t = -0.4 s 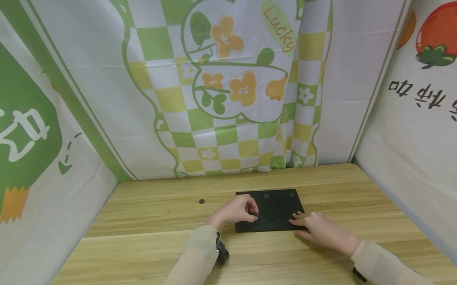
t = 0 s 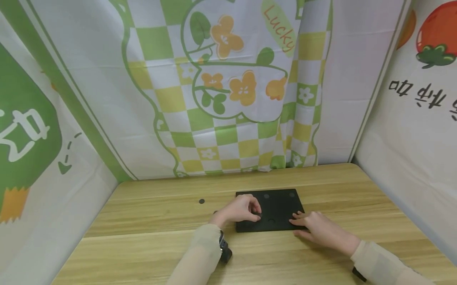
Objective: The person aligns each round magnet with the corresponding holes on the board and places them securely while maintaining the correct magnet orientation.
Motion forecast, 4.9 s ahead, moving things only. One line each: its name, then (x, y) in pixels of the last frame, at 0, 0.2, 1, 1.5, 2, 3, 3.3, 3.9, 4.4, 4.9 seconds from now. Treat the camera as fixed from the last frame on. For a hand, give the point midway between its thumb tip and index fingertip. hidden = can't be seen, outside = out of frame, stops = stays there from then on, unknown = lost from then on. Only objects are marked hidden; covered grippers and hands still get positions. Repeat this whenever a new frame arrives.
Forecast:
round dark magnet: (260, 216) (262, 216) (271, 218) (272, 220) stops
left hand: (253, 215) (255, 215) (263, 216) (265, 218) (265, 218) (265, 219) (265, 219) (258, 219) (248, 217) (237, 213)

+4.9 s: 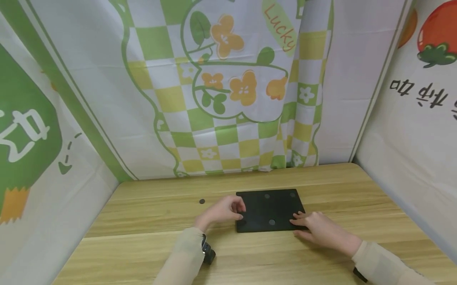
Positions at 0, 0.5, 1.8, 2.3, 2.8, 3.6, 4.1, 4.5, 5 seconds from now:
left hand: (237, 213) (226, 211) (213, 209) stops

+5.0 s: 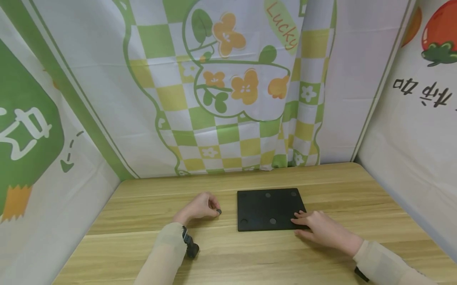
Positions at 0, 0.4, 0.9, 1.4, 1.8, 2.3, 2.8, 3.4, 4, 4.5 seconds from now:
round dark magnet: (219, 211) (219, 211) (221, 211) (226, 210) (230, 210) (234, 211) (237, 212) (243, 215) (244, 219) (244, 220)
left hand: (213, 211) (213, 210) (215, 210) (219, 210) (224, 210) (227, 210) (231, 210) (236, 214) (237, 217) (237, 219)

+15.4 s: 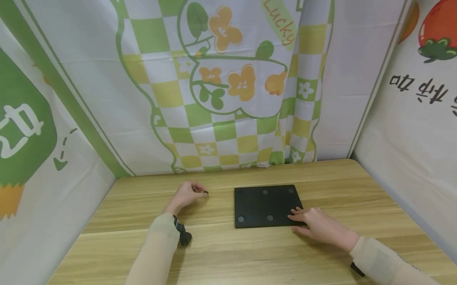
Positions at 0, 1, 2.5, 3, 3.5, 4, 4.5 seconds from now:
round dark magnet: (206, 192) (216, 190) (230, 190) (233, 190) (237, 191) stops
left hand: (201, 192) (210, 190) (224, 190) (227, 190) (230, 190) stops

